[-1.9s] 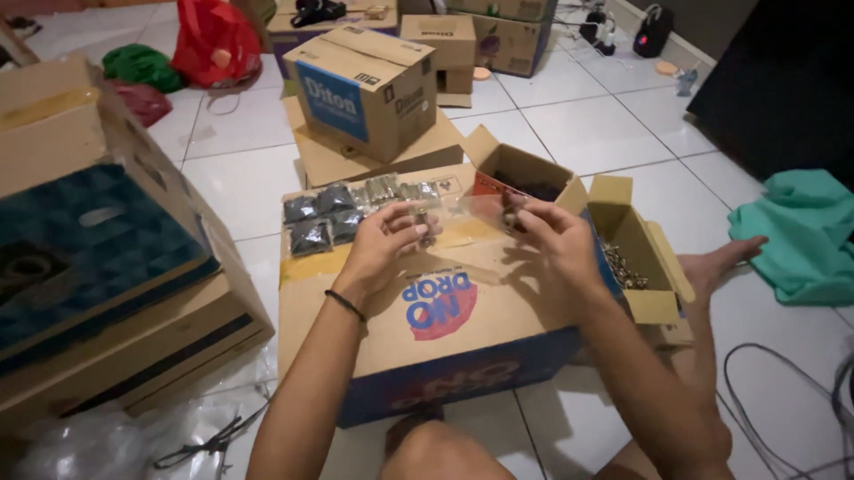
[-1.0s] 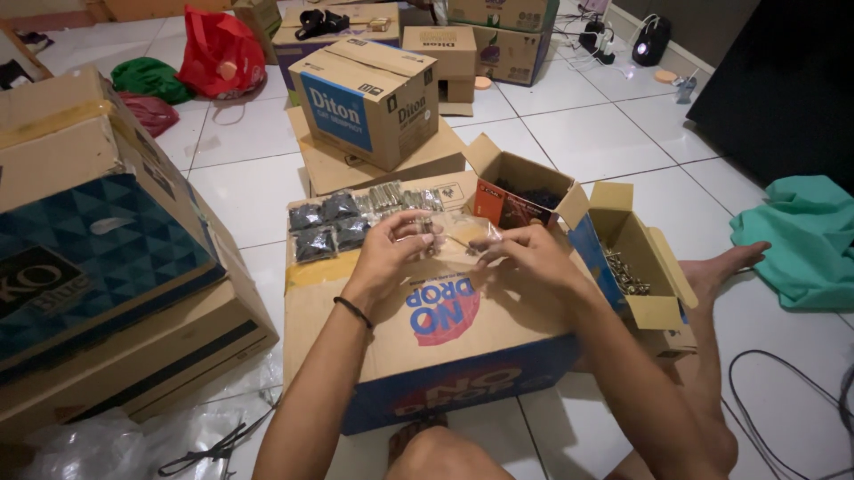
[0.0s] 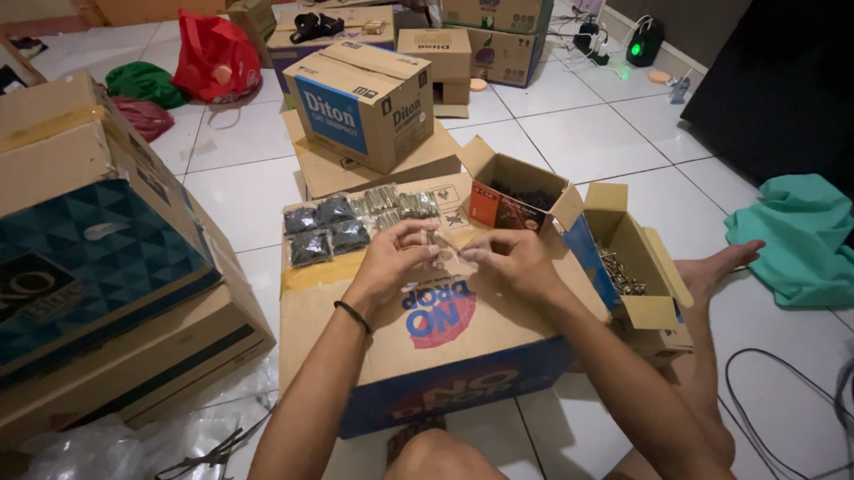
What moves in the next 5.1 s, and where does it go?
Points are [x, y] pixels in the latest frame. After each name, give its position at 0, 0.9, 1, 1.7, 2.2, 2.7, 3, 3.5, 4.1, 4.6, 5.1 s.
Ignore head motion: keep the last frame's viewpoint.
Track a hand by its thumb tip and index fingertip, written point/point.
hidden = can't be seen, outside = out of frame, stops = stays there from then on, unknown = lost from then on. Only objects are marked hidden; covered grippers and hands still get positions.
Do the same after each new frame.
small clear plastic bag of screws: [432, 245] [432, 260] [432, 260] [431, 255] [440, 230] [435, 248] [435, 247] [424, 245] [422, 241] stops
left hand: [445, 252]/[439, 221] [441, 236]/[443, 235] [440, 237]/[442, 236] [441, 239]/[439, 228] [434, 239]/[426, 213] [440, 237]/[435, 225] [444, 238]/[441, 239] [428, 235]/[426, 235] stops
right hand: [462, 255]/[462, 247] [459, 267]/[457, 257] [460, 268]/[454, 258] [484, 254]/[465, 270] [477, 241]/[496, 211] [429, 252]/[426, 248] [437, 269]/[439, 253] [625, 255]/[631, 246] [596, 275]/[603, 273] [601, 272]/[607, 275] [601, 272]/[612, 271]

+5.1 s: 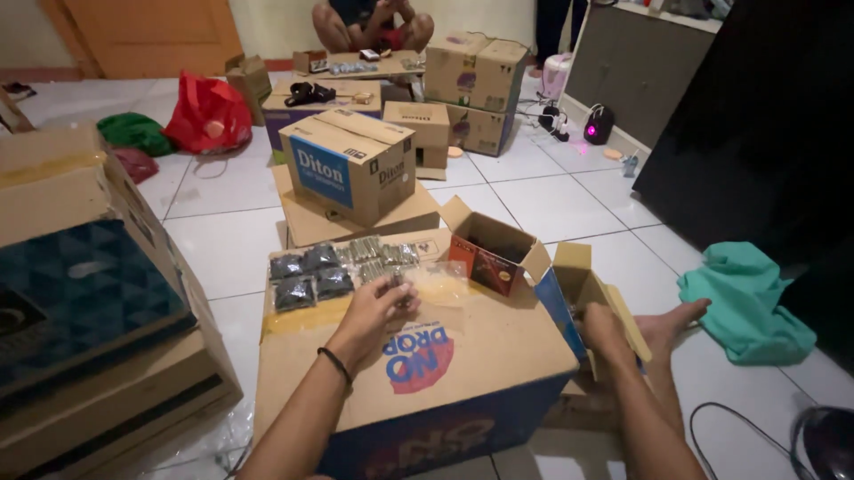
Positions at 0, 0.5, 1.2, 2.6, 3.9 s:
small clear plastic bag of screws: [411, 288] [411, 292] [416, 305] [411, 300] [416, 315]
long metal screws: hidden [587, 317] [537, 291] [452, 305] [441, 315]
left hand: [411, 287]/[413, 286] [412, 289]/[415, 286] [425, 313]/[423, 297] [426, 313]/[420, 298] [442, 327]/[427, 304]
right hand: [571, 328]/[580, 327] [586, 307]/[597, 291] [531, 293]/[553, 274] [459, 304]/[470, 285] [444, 314]/[456, 311]

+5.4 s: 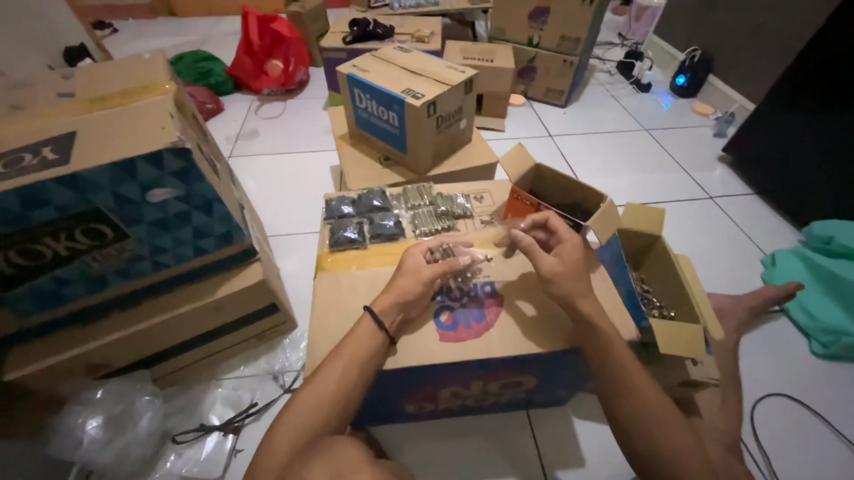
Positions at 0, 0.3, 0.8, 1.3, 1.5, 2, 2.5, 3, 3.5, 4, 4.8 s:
long metal screws: [510, 240] [485, 255] [485, 254] [484, 251] [469, 260] [479, 254] [485, 250] [485, 255] [481, 252] [489, 254] [479, 254]
left hand: [479, 260]/[477, 240] [471, 255]/[468, 238] [474, 255]/[473, 239] [471, 253]/[464, 236] [458, 248]/[456, 244] [463, 247]/[459, 242] [471, 251]/[463, 249] [484, 261]/[474, 256] [478, 257]/[473, 241] [478, 269]/[467, 243] [474, 269]/[460, 236]
right hand: [510, 235]/[515, 225] [486, 267]/[489, 241] [483, 258]/[484, 244] [483, 262]/[482, 250] [478, 271]/[480, 257] [491, 256]/[489, 247] [502, 244]/[499, 245] [484, 257]/[489, 239] [488, 254]/[486, 242] [488, 259]/[485, 251] [490, 269]/[491, 263]

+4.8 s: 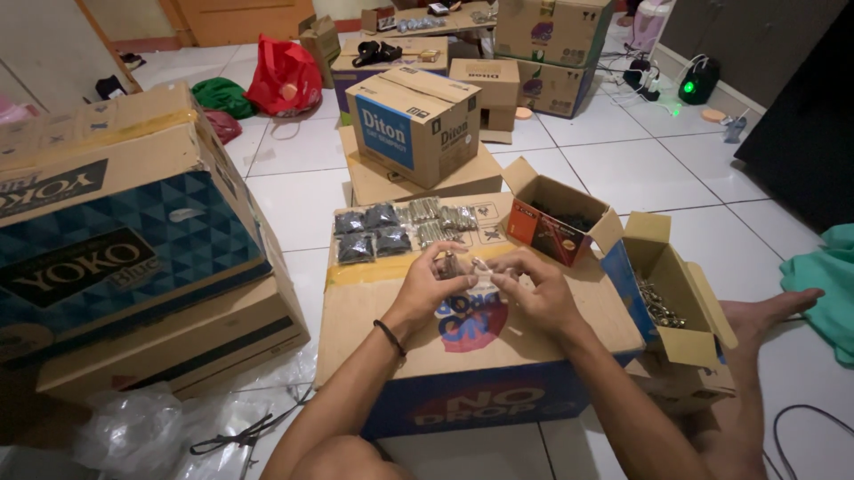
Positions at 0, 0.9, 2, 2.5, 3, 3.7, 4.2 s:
left hand: [479, 282]/[465, 249] [477, 282]/[464, 253] [471, 266]/[465, 249] stops
right hand: [494, 281]/[495, 275] [489, 286]/[480, 271] [510, 268]/[503, 264] [501, 269]/[503, 260] [476, 292]/[491, 243] [461, 278]/[457, 273] [464, 276]/[466, 274]

